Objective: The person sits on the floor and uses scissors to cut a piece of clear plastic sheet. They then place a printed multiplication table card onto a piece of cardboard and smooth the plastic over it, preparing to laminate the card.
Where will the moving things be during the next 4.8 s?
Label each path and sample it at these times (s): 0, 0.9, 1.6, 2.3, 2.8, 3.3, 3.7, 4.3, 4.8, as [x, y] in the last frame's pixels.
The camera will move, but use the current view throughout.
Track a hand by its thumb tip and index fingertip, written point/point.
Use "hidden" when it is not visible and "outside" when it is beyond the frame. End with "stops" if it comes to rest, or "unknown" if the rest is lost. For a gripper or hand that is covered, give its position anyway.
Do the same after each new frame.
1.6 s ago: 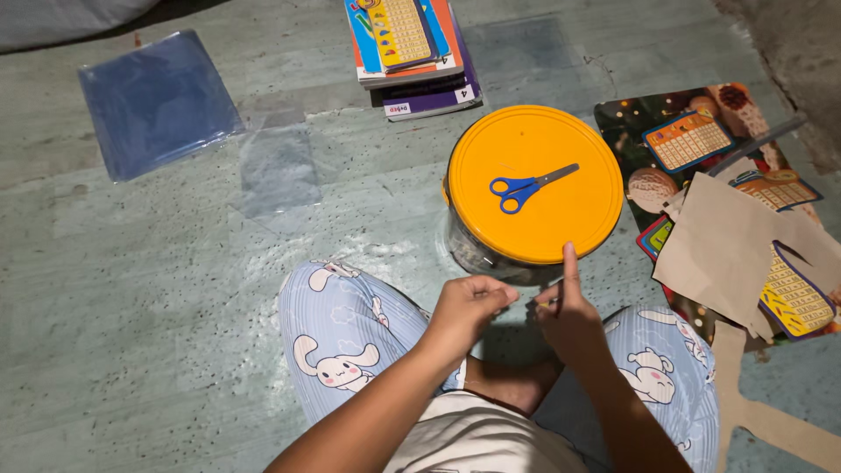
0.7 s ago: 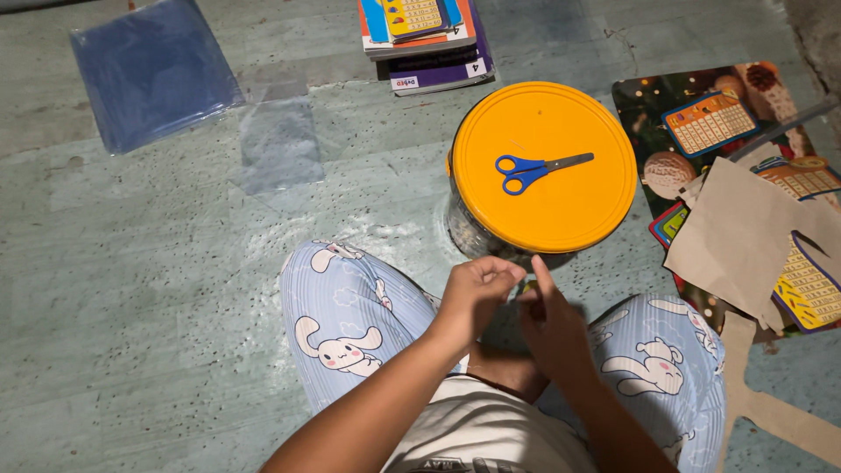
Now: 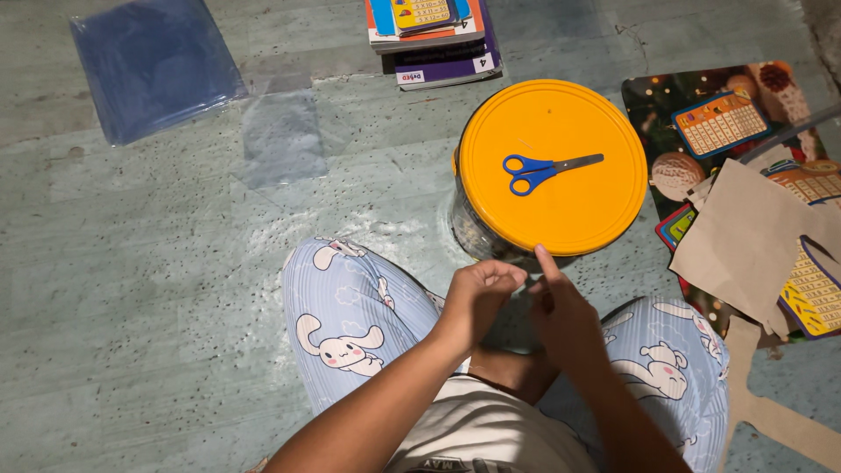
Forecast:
roll of clear tape with yellow core: hidden hidden hidden [521, 340] [533, 331] [536, 320] [553, 323] stops
left hand: [519, 276]/[522, 280] [524, 258]/[523, 263] [497, 278]/[493, 283] [508, 313]/[509, 308] [535, 303]/[535, 279] [532, 293]/[536, 275] [561, 291]/[556, 277] [578, 276]/[569, 264] [581, 268]/[562, 213]
right hand: [535, 298]/[540, 250] [533, 288]/[539, 247] [531, 304]/[524, 256] [519, 332]/[559, 258] [535, 330]/[593, 241] [536, 322]/[590, 240] [550, 307]/[556, 262] [558, 314]/[571, 254] [566, 331]/[579, 273]

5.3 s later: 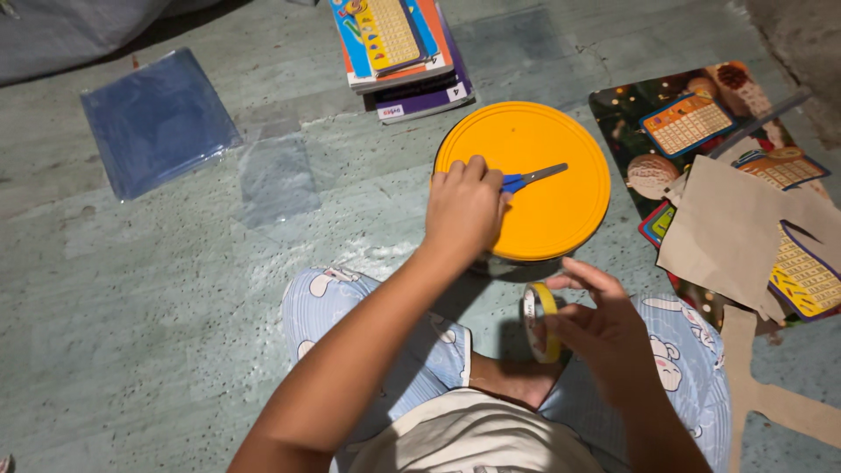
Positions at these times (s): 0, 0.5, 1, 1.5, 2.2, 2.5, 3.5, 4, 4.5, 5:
blue-handled scissors: [520, 181] [517, 176] [507, 201] [471, 288] [474, 293] [467, 292] [352, 204] [311, 200] [303, 203] [303, 203]
roll of clear tape with yellow core: [541, 322] [541, 319] [541, 320] [534, 327] [529, 329] [527, 329] [454, 290] [383, 233] [388, 218] [393, 207]
left hand: [506, 202]/[495, 189] [500, 182]/[496, 183] [477, 225]/[481, 201] [430, 310]/[448, 290] [432, 309]/[448, 291] [424, 304]/[446, 288] [362, 220]/[364, 214] [326, 204]/[314, 203] [315, 204]/[307, 205] [313, 203]/[307, 205]
right hand: [557, 326]/[571, 268] [558, 323]/[574, 264] [556, 325]/[573, 262] [547, 325]/[560, 264] [542, 323]/[549, 264] [539, 321]/[545, 263] [453, 292]/[471, 217] [373, 246]/[362, 194] [367, 227]/[351, 195] [373, 222]/[339, 201]

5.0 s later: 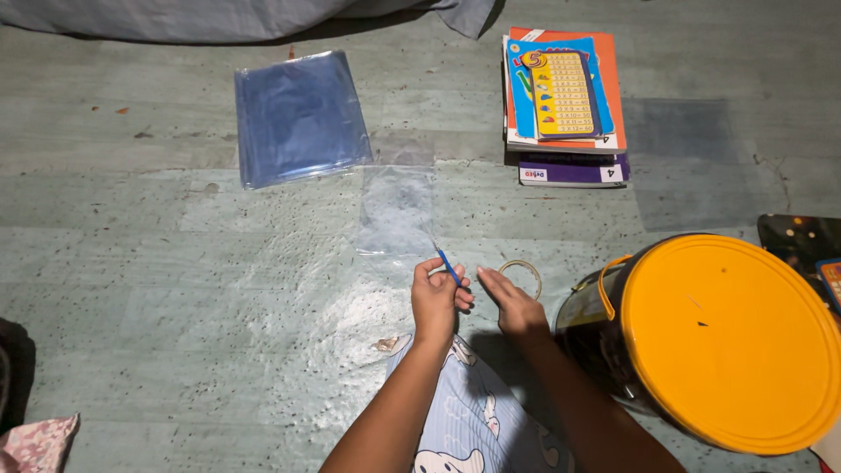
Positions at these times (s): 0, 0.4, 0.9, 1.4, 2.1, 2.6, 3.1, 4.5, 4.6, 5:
blue-handled scissors: [445, 261] [451, 259] [510, 278] [528, 280] [526, 290] stops
left hand: [458, 267]/[446, 262] [466, 274]/[453, 265] [497, 297]/[495, 288] [511, 288]/[512, 285] [580, 360]/[589, 359] outside outside [718, 457]/[713, 468] [718, 457]/[715, 467] [711, 456]/[712, 471]
right hand: [508, 300]/[482, 269] [497, 310]/[490, 276] [559, 394]/[558, 361] outside/[652, 447] outside/[723, 469] outside outside/[805, 457] [740, 452]/[768, 440] [738, 448]/[771, 442] [737, 437]/[770, 446]

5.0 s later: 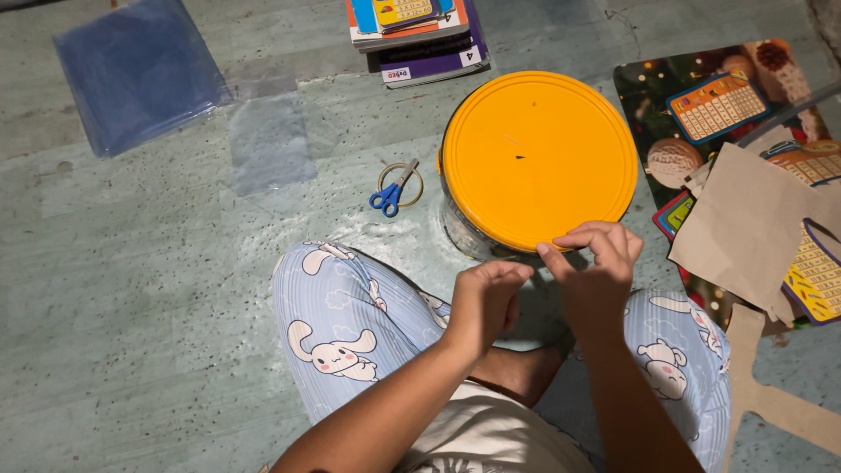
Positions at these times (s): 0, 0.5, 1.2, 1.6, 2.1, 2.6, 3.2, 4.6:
bucket with yellow lid: [537, 167] [537, 167] [537, 167] [537, 167] [537, 167] [537, 167] [537, 167] [529, 141]
left hand: [526, 269]/[531, 282] [516, 267]/[525, 271] [507, 265]/[507, 258] [508, 261]/[520, 260] [508, 259]/[511, 264] [506, 266]/[507, 260] [507, 271]/[508, 267] [554, 279]/[555, 285]
right hand: [545, 249]/[563, 246] [545, 250]/[561, 247] [544, 248]/[561, 246] [545, 249]/[562, 247] [544, 250]/[561, 248] [543, 249]/[560, 247] [543, 247]/[560, 246] [593, 206]/[619, 169]

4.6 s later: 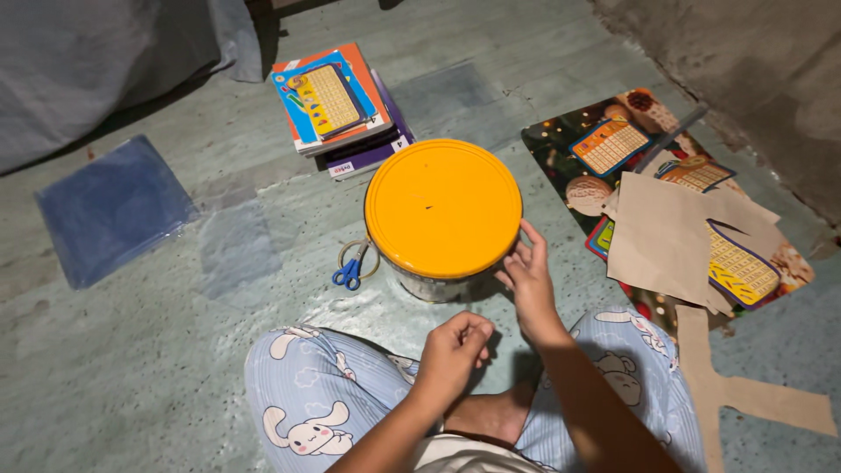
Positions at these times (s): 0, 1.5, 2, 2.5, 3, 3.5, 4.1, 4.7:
bucket with yellow lid: [443, 217] [369, 201] stops
small clear plastic sheet: [238, 248] [238, 248] [238, 248] [225, 266] [272, 271] [242, 266] [257, 267] [250, 269]
left hand: [488, 328]/[492, 334] [299, 303]/[291, 293] [239, 318]/[206, 306] [205, 300]/[199, 301] [221, 289]/[218, 269] [227, 359]/[221, 345] [226, 372]/[220, 359] [191, 393]/[185, 384]
right hand: [509, 258]/[522, 224] [348, 334]/[353, 291] [326, 318]/[326, 281] [316, 329]/[315, 297] [259, 247]/[225, 273] [235, 252]/[236, 237] [236, 213]/[235, 200] [217, 210]/[215, 205]

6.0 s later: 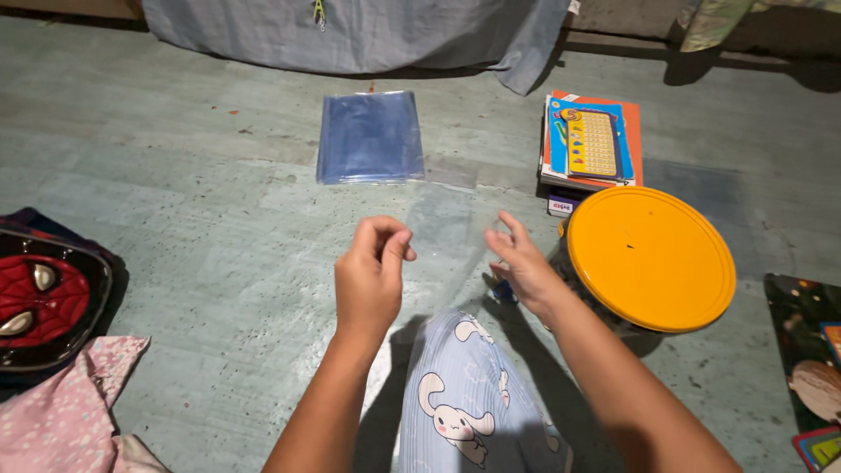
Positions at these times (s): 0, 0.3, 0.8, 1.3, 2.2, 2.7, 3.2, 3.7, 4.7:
small clear plastic sheet: [449, 243] [468, 247] [527, 284] [668, 376] [705, 401] [685, 398] [706, 370] [706, 370] [699, 348]
orange multiplication card with blue border: [833, 342] [833, 342] [833, 342] [833, 342] [833, 342] [833, 342] [833, 342] outside [764, 460]
left hand: [403, 233]/[402, 234] [393, 220]/[390, 223] [463, 237]/[456, 244] [642, 346]/[647, 318] [672, 382]/[678, 384] [658, 380]/[668, 375] [725, 369]/[739, 346] [729, 357]/[734, 335] [718, 321]/[718, 316]
right hand: [492, 237]/[502, 216] [531, 274]/[518, 264] [655, 335]/[642, 339] [835, 455]/[812, 440] outside [832, 439]/outside outside outside outside

